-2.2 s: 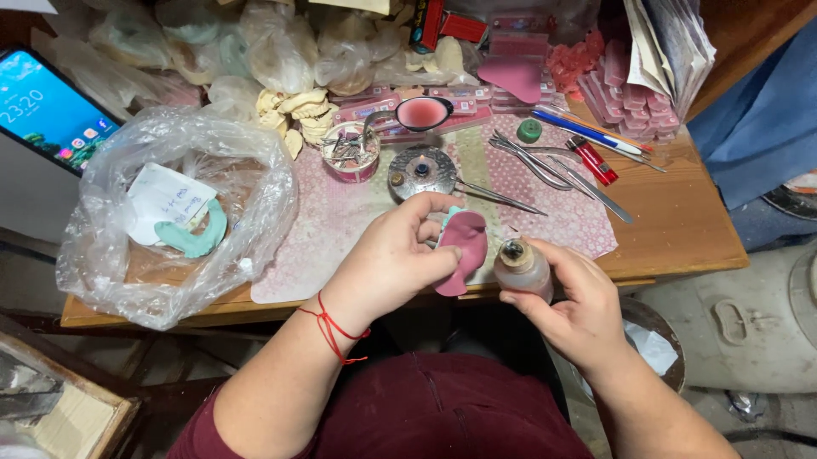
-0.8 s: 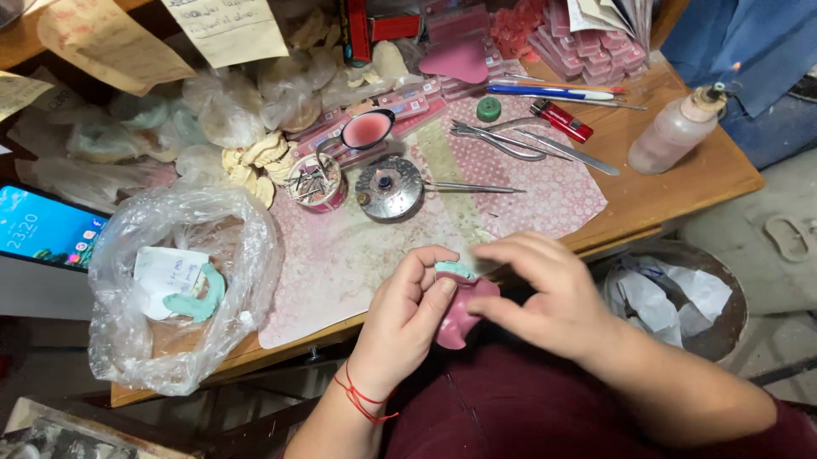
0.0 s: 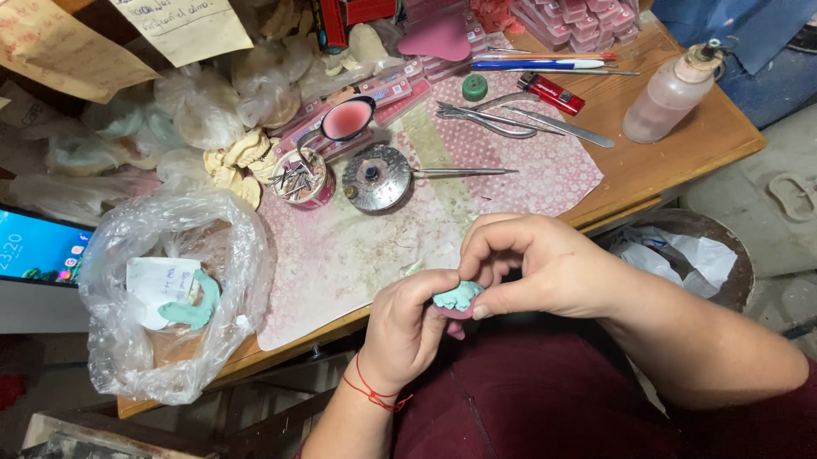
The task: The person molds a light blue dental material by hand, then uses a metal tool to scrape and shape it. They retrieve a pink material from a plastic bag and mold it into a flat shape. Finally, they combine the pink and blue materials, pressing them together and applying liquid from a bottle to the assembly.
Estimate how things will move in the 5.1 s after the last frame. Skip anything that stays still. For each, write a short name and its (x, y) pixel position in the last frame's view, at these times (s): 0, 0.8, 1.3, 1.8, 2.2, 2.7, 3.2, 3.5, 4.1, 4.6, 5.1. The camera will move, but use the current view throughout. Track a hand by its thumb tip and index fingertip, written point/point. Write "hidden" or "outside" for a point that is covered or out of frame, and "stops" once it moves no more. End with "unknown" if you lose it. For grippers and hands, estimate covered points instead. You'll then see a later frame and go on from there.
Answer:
light blue dental cast with pink wax sheet: (458, 303) (461, 302) (460, 297) (463, 296) (444, 296) (411, 272) (408, 258) (399, 253) (401, 263) (404, 269) (425, 281)
translucent alcohol torch bottle: (668, 98) (668, 98) (668, 98) (668, 98) (668, 98) (635, 145) (476, 262) (479, 292) (482, 269) (525, 227) (683, 92)
left hand: (442, 306)/(455, 283) (440, 293)/(440, 264) (454, 295)/(444, 270) (458, 296)/(439, 261) (448, 295)/(428, 266) (409, 266)/(390, 243) (393, 270)/(371, 227) (380, 267)/(361, 227) (369, 271)/(361, 231) (388, 274)/(371, 240) (421, 282)/(408, 256)
right hand: (471, 313)/(465, 284) (477, 252)/(467, 263) (467, 294)/(465, 283) (474, 266)/(464, 277) (694, 112)/(777, 79) (605, 169)/(660, 124) (477, 295)/(478, 230) (480, 316)/(477, 259) (480, 295)/(479, 239) (518, 252)/(537, 193) (658, 119)/(725, 63)

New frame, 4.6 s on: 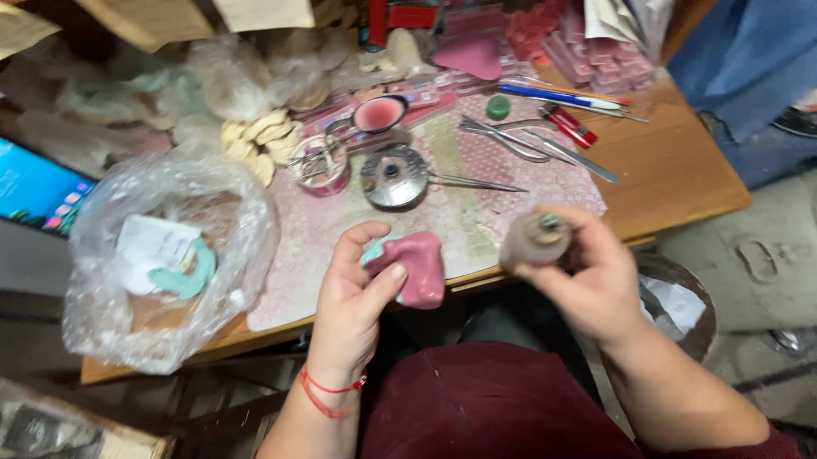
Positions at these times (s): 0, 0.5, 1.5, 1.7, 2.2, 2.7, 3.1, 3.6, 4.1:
light blue dental cast with pink wax sheet: (411, 266) (430, 280) (432, 326) (430, 325) (421, 331) (414, 335) stops
translucent alcohol torch bottle: (534, 242) (686, 144) (672, 150) stops
left hand: (396, 268)/(383, 234) (427, 281)/(417, 254) (418, 283)/(429, 247) (438, 355)/(431, 288) (436, 352)/(418, 309) (429, 349)/(413, 314) (425, 350)/(407, 319) (418, 350)/(412, 315) (419, 345)/(401, 328)
right hand: (521, 266)/(548, 213) (660, 165)/(725, 125) (460, 336)/(443, 314) (457, 329)/(445, 306) (447, 343)/(437, 308) (439, 341)/(431, 316) (434, 343)/(431, 326) (438, 343)/(436, 327) (437, 339)/(438, 315)

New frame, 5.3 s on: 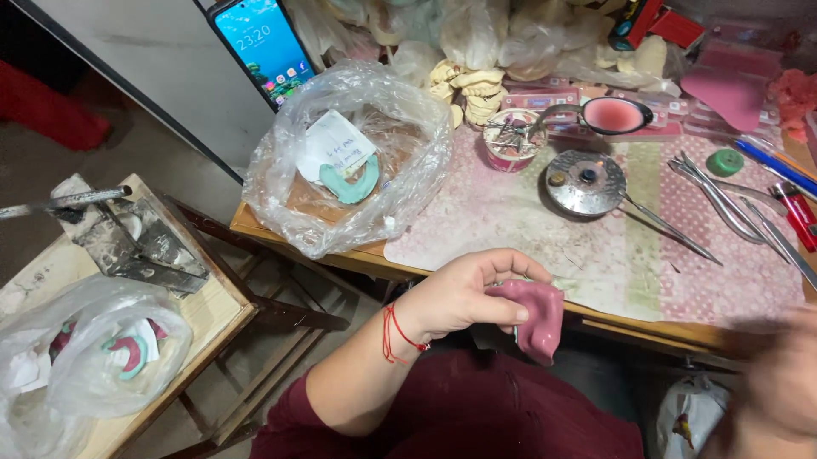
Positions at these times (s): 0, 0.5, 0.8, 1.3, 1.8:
light blue dental cast with pink wax sheet: (534, 315) (534, 303) (529, 274) (544, 256) (547, 252)
translucent alcohol torch bottle: hidden hidden hidden (634, 314) (593, 306)
left hand: (530, 316)/(546, 283) (529, 298)/(534, 273) (517, 272)/(522, 252) (526, 265)/(519, 241) (539, 278)/(520, 251)

